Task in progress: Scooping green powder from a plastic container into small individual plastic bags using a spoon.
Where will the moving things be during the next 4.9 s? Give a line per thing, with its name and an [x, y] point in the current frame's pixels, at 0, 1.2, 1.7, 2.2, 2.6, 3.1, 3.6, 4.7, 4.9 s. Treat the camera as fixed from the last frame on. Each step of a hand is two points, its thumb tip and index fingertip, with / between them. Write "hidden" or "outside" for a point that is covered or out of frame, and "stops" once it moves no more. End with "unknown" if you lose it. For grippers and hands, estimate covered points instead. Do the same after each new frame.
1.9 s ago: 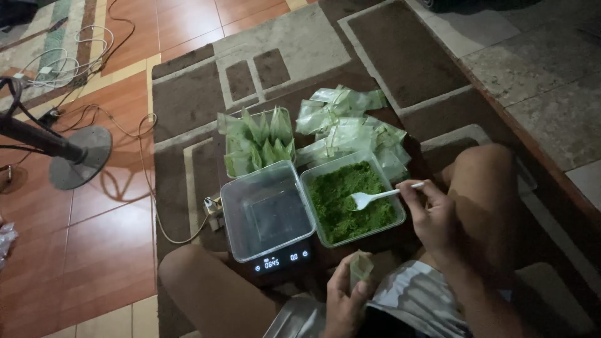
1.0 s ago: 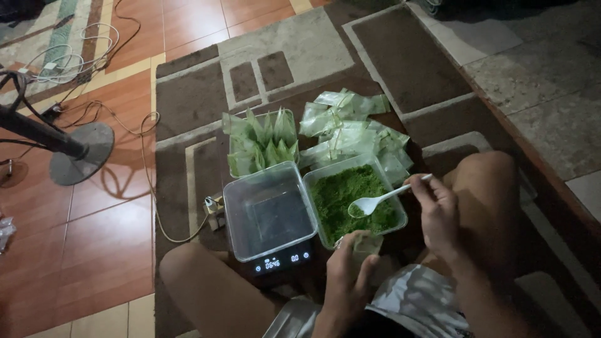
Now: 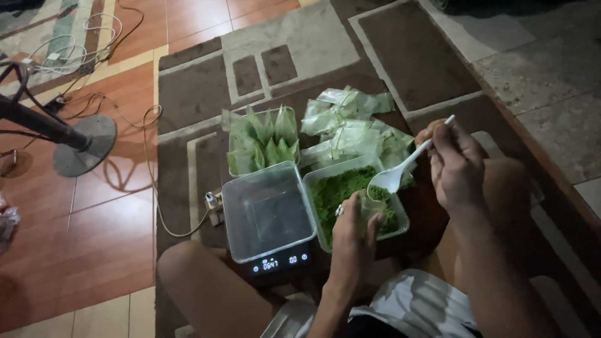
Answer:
white plastic spoon: [407, 162] [410, 183] [385, 171] [373, 174] [379, 170] [408, 160] [386, 199] [380, 166] [371, 178]
small clear plastic bag: [373, 211] [375, 218] [347, 227] [342, 228] [348, 227] [371, 221] [370, 223] [348, 219] [344, 223]
left hand: [380, 220]/[365, 194] [386, 229]/[365, 194] [356, 231]/[343, 198] [350, 232]/[340, 199] [369, 239]/[350, 203] [383, 234]/[366, 204] [384, 231]/[364, 201] [363, 229]/[344, 198] [350, 227]/[333, 195]
right hand: [442, 130]/[431, 135] [448, 165]/[435, 172] [387, 156]/[387, 159] [385, 153]/[382, 160] [398, 148]/[389, 151] [451, 127]/[437, 132] [402, 185]/[393, 193] [394, 150]/[391, 150] [384, 161]/[381, 159]

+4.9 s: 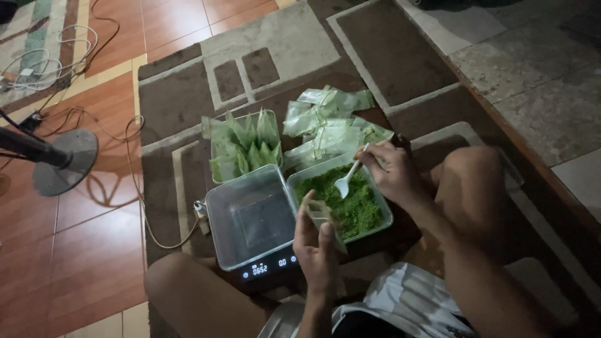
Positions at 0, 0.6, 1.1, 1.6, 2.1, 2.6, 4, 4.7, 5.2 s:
white plastic spoon: [349, 175] [344, 173] [376, 160] [357, 194] [361, 199] [376, 185] [345, 186] [389, 156] [360, 216]
small clear plastic bag: [324, 221] [316, 219] [330, 218] [352, 219] [351, 222] [347, 220] [313, 229] [348, 218] [362, 230]
left hand: [329, 224]/[313, 194] [319, 222]/[303, 194] [347, 225]/[326, 198] [363, 227]/[340, 195] [362, 232]/[342, 200] [358, 230]/[337, 197] [311, 231]/[308, 200] [361, 228]/[337, 199] [373, 238]/[351, 201]
right hand: [360, 158]/[357, 156] [359, 153]/[352, 156] [402, 135]/[391, 141] [367, 183]/[360, 189] [376, 187]/[369, 194] [404, 163]/[395, 173] [356, 163]/[354, 165] [431, 118]/[409, 135] [371, 209]/[363, 214]

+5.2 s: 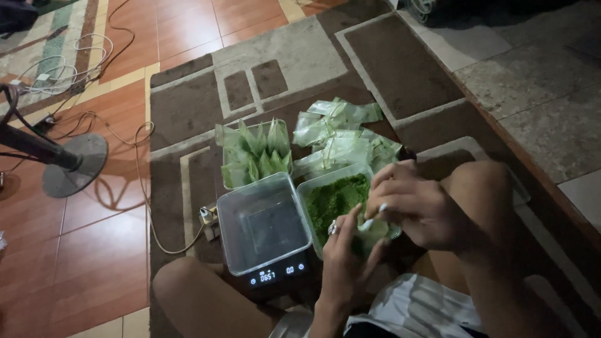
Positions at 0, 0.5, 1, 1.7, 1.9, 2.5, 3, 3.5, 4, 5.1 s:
white plastic spoon: [371, 221] [384, 221] [377, 177] [353, 202] [353, 203] [394, 168] [366, 224] [370, 227] [406, 160] [352, 200]
small clear plastic bag: [371, 236] [366, 240] [324, 240] [324, 234] [321, 235] [354, 227] [357, 234] [359, 235] [327, 237] [306, 240]
left hand: [382, 244]/[361, 206] [379, 245]/[368, 214] [320, 238]/[339, 212] [318, 238]/[326, 205] [312, 241]/[322, 204] [368, 239]/[348, 205] [371, 240]/[356, 207] [370, 246]/[362, 212] [310, 233]/[320, 201] [283, 250]/[302, 200]
right hand: [382, 214]/[374, 219] [397, 211]/[391, 217] [399, 157]/[391, 155] [364, 183]/[361, 183] [365, 182]/[361, 183] [429, 139]/[418, 142] [384, 217]/[379, 220] [389, 222]/[378, 223] [447, 142]/[433, 146] [365, 177]/[364, 178]

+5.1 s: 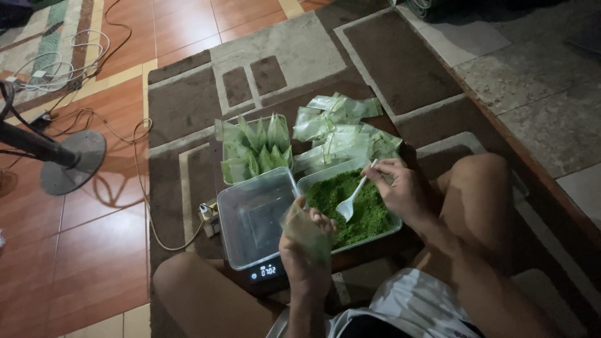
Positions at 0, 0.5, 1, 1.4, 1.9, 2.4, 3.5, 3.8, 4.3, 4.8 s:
white plastic spoon: [353, 196] [365, 184] [376, 176] [367, 205] [359, 229] [376, 189] [357, 203] stops
small clear plastic bag: [308, 235] [323, 227] [355, 223] [358, 229] [357, 237] [306, 238] [294, 218] [300, 224] [300, 219] [300, 219]
left hand: [286, 244]/[304, 196] [327, 235]/[315, 196] [372, 231]/[348, 197] [371, 240]/[356, 201] [368, 244]/[361, 205] [285, 230]/[286, 191] [305, 230]/[291, 192] [311, 238]/[291, 196] [370, 316]/[378, 286] [358, 308]/[364, 292]
right hand: [367, 173]/[365, 174] [388, 159]/[381, 160] [417, 141]/[406, 148] [397, 193]/[391, 201] [373, 229]/[369, 229] [415, 163]/[409, 165] [408, 178]/[412, 161] [409, 177]/[412, 161] [348, 207]/[356, 200] [310, 230]/[306, 214]

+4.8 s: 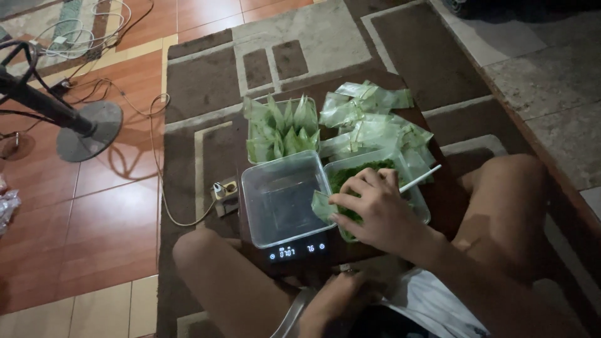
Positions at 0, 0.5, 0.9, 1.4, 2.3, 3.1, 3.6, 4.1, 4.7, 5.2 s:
white plastic spoon: [408, 185] [408, 185] [408, 185] [408, 185] [408, 185] [403, 189] [407, 167] [391, 173] [400, 170] [434, 193]
small clear plastic bag: [323, 207] [323, 209] [368, 214] [369, 239] [354, 246] [351, 248] [348, 246] [350, 243] [371, 231] [387, 225]
left hand: [372, 300]/[379, 285] [376, 299]/[379, 284] [377, 250]/[335, 205] [382, 258]/[370, 218] [334, 252]/[365, 222] [352, 247]/[354, 227] [338, 246]/[351, 220] [346, 246]/[350, 217] [381, 242]/[370, 214] [397, 239]/[385, 208]
right hand: [334, 218]/[331, 202] [338, 213]/[338, 209] [367, 228]/[369, 226] [377, 252]/[380, 247] [406, 182]/[412, 156] [393, 184]/[394, 160] [407, 168]/[403, 158] [391, 171]/[388, 165] [424, 155]/[420, 152] [446, 179]/[439, 175]

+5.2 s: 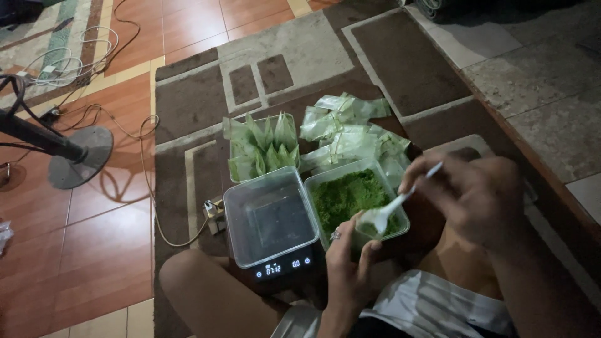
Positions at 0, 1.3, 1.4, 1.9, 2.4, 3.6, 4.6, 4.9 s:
white plastic spoon: [396, 202] [421, 167] [403, 178] [373, 203] stops
small clear plastic bag: [367, 232] [333, 243] [325, 243] [282, 210] [306, 218] [291, 224] [267, 141] hidden
left hand: [378, 246]/[365, 216] [304, 234]/[328, 206] [291, 237]/[319, 205] [292, 216]/[278, 190] [314, 238]/[297, 199] [374, 303]/[381, 283] [378, 295]/[385, 279] [375, 294]/[381, 279]
right hand: [416, 184]/[410, 180] [466, 157]/[457, 151] [437, 170]/[425, 167] [429, 179]/[436, 159] [432, 179]/[438, 160] [302, 234]/[300, 227] [265, 137]/[263, 133] [268, 156]/[271, 150]

